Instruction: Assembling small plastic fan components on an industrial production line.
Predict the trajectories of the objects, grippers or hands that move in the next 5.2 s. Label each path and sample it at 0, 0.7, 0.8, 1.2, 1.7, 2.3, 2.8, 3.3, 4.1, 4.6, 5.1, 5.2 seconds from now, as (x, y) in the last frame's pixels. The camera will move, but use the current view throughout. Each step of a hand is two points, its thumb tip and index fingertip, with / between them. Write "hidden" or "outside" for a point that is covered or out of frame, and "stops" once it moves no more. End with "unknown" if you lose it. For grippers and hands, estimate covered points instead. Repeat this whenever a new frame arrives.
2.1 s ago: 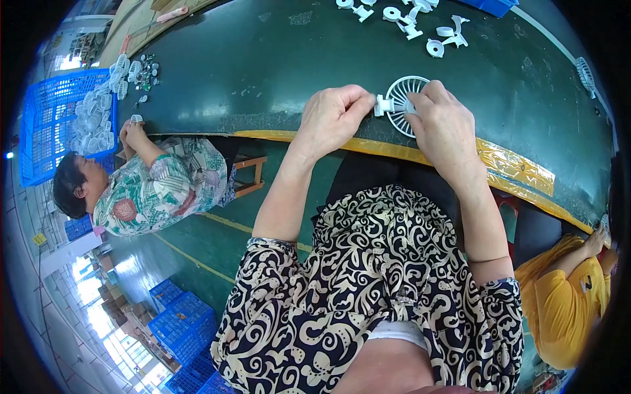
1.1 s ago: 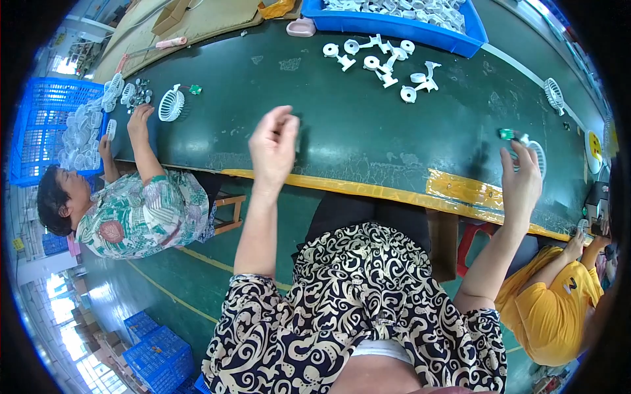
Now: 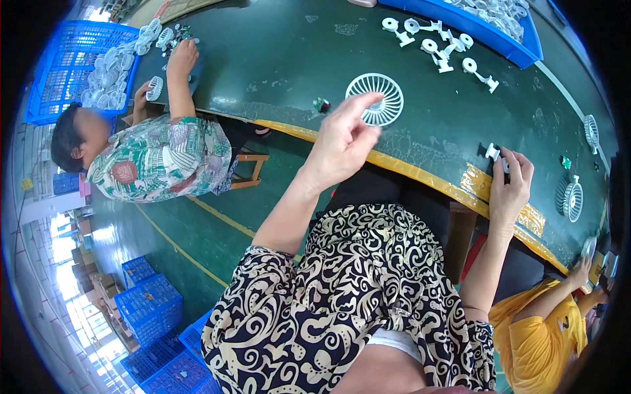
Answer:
white round fan grille with wired circuit board: (375, 99) (382, 102) (382, 106) (422, 115) (417, 108) (421, 119) (415, 109) (422, 119) (431, 116) (430, 117) (430, 119) (424, 120)
white plastic fan bracket: (499, 159) (498, 153) (498, 155) (435, 124) (400, 110) (399, 116) (403, 118) outside hidden hidden hidden hidden
white plastic fan bracket: (479, 74) (479, 74) (479, 74) (479, 74) (479, 74) (479, 74) (479, 74) (479, 74) (484, 53) (485, 97) (482, 105) (447, 107)
left hand: (373, 131)/(380, 99) (344, 111)/(337, 98) (343, 108)/(338, 101) (370, 111)/(369, 111) (378, 106)/(374, 112) (405, 120)/(369, 85) (377, 121)/(378, 117) (391, 130)/(389, 130) (381, 123)/(382, 120) stops
right hand: (500, 160)/(507, 147) (499, 160)/(508, 149) (499, 163)/(508, 152) (439, 137)/(451, 121) (412, 123)/(418, 117) (414, 129)/(421, 126) (416, 134)/(420, 118) outside (479, 81)/(484, 67) (493, 107)/(481, 92) (479, 128)/(487, 115) (446, 132)/(458, 116)

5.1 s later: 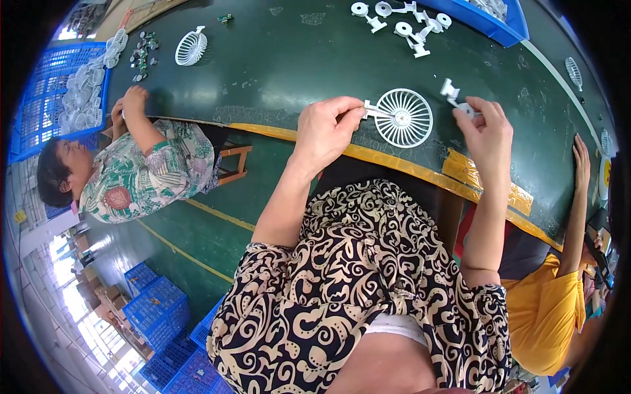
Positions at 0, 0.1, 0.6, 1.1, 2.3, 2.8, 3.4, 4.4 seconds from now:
white round fan grille with wired circuit board: (403, 117) (398, 118) (402, 118) (455, 128) (558, 167) stops
white round fan grille with wired circuit board: (191, 47) (191, 47) (191, 47) (191, 47) (297, 73) (395, 119) (394, 121) (410, 119)
white plastic fan bracket: (458, 101) (420, 108) (388, 115) hidden hidden hidden hidden hidden
white plastic fan bracket: (411, 38) (411, 38) (411, 38) (411, 38) (461, 100) (463, 102) (383, 114) hidden
left hand: (361, 111)/(361, 109) (356, 113)/(357, 110) (371, 106)/(362, 108) (340, 68)/(330, 53) (336, 101)/(313, 74) (359, 131)/(357, 95) (354, 120)/(351, 115) (348, 76)/(341, 64)
right hand: (458, 114)/(466, 100) (422, 123)/(434, 106) (396, 127)/(405, 122) (437, 146)/(454, 125) (455, 106)/(458, 98) (463, 113)/(470, 98) (394, 123)/(400, 107) (399, 146)/(413, 118)

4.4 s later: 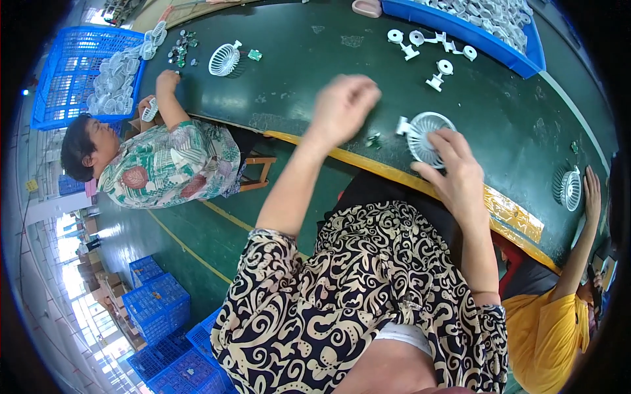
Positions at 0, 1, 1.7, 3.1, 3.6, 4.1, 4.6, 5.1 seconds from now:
white round fan grille with wired circuit board: (431, 139) (553, 187) (553, 187) (553, 187) (553, 187) (553, 187) (553, 187) hidden
white round fan grille with wired circuit board: (225, 59) (390, 119) (413, 138) (419, 139) (538, 165) (565, 186) stops
white plastic fan bracket: (440, 75) (438, 93) (417, 137) (407, 135) hidden hidden hidden hidden
bunch of white plastic fan brackets: hidden hidden hidden hidden (468, 10) (468, 10) (458, 1) outside
left hand: (375, 94)/(369, 83) (366, 128)/(370, 101) (372, 129)/(372, 129) (398, 127)/(379, 100) (396, 107)/(386, 83) outside outside outside
right hand: (419, 165)/(433, 138) (446, 98)/(443, 83) (422, 144)/(431, 129) (407, 147)/(416, 133) (525, 172)/(537, 169) (505, 47)/(523, 28) (457, 20)/(482, 5) (466, 15)/outside

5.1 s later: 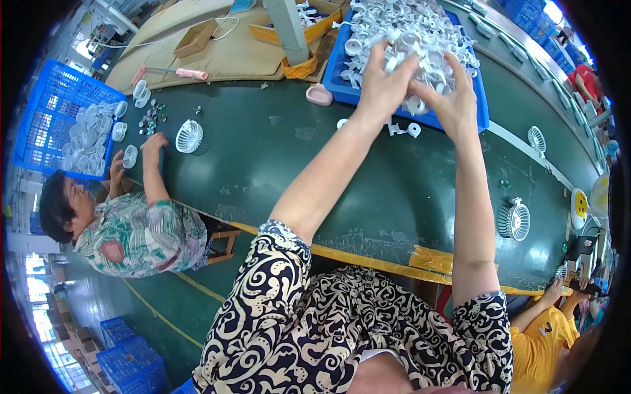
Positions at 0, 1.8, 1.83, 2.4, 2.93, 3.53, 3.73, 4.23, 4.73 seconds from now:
white round fan grille with wired circuit board: (189, 136) (322, 221) (327, 228) (345, 230) (364, 242) (364, 237) (364, 236) (471, 231) (511, 240)
white round fan grille with wired circuit board: hidden hidden hidden hidden (174, 151) (174, 151) (174, 151) (174, 151) (188, 155)
bunch of white plastic fan brackets: (418, 65) (418, 141) stops
white plastic fan bracket: hidden (443, 226) (445, 226) (448, 228) (355, 223) (355, 223) (355, 222) hidden hidden
left hand: (418, 61)/(397, 44) (338, 230)/(337, 215) (345, 238)/(349, 222) (312, 214)/(311, 200) (331, 228)/(329, 228) (340, 217)/(334, 216) (345, 216)/(333, 200) (230, 142)/(217, 130) (207, 153)/(193, 147)
right hand: (411, 88)/(449, 57) (441, 225)/(451, 209) (443, 225)/(455, 208) (449, 236)/(458, 223) (363, 232)/(369, 219) (365, 229)/(370, 225) (361, 230)/(368, 224) (464, 236)/(475, 226) (430, 200)/(429, 187)

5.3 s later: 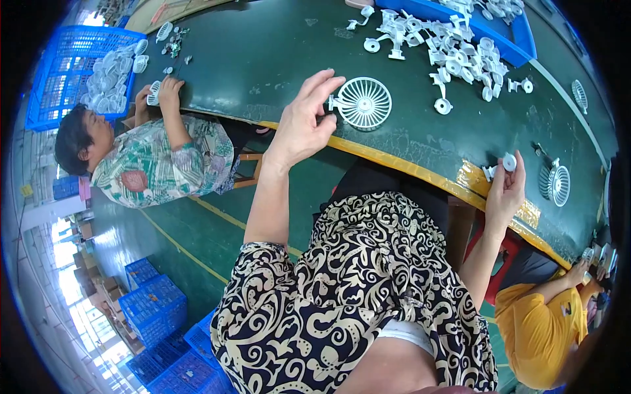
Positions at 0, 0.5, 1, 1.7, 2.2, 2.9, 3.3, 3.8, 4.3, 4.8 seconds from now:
white round fan grille with wired circuit board: (364, 102) (373, 106) (424, 131) (425, 127) (536, 170) (575, 193) stops
white round fan grille with wired circuit board: hidden hidden hidden hidden hidden (195, 65) (200, 68) (350, 95) (406, 124) (408, 118)
white plastic fan bracket: (500, 166) (505, 169) (411, 126) (411, 123) hidden hidden hidden hidden hidden hidden
white plastic fan bracket: (521, 86) (521, 86) (521, 86) (521, 86) (521, 86) (519, 99) (520, 155) (516, 151) (516, 155) (501, 150)
left hand: (330, 119)/(343, 81) (335, 106)/(328, 105) (383, 126)/(382, 123) (401, 114)/(384, 94) (393, 121)/(393, 105) (374, 102)/(375, 95) (223, 69)/(208, 64) (379, 129)/(366, 93) (367, 132)/(384, 100) (369, 126)/(365, 109)
right hand: (502, 163)/(512, 150) (506, 179)/(513, 167) (423, 138)/(428, 123) (415, 133)/(422, 125) (522, 174)/(532, 173) (521, 107)/(523, 100) (517, 155)/(524, 152) (513, 155)/(521, 151) (511, 157)/(519, 153) (499, 160)/(510, 151)

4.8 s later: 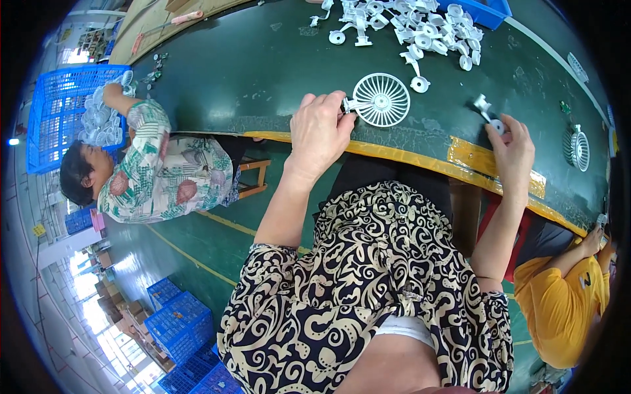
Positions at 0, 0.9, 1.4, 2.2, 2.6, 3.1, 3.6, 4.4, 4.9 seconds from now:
white round fan grille with wired circuit board: (381, 99) (385, 108) (387, 104) (542, 136) (571, 154) stops
white plastic fan bracket: (489, 115) (370, 110) (372, 105) hidden hidden hidden hidden hidden hidden
left hand: (349, 116)/(342, 100) (347, 112)/(346, 111) (370, 97)/(349, 89) (390, 186)/(394, 178) (386, 171)/(390, 161) (362, 190)/(364, 177) (364, 184)/(368, 171) (336, 166)/(351, 147) (245, 158)/(276, 129)
right hand: (492, 127)/(502, 116) (388, 116)/(390, 102) (387, 111)/(389, 100) (534, 145)/(548, 137) (531, 137)/(536, 136) (533, 152)/(540, 147) (534, 148)/(540, 143) (414, 81)/(426, 76) (430, 96)/(428, 87)

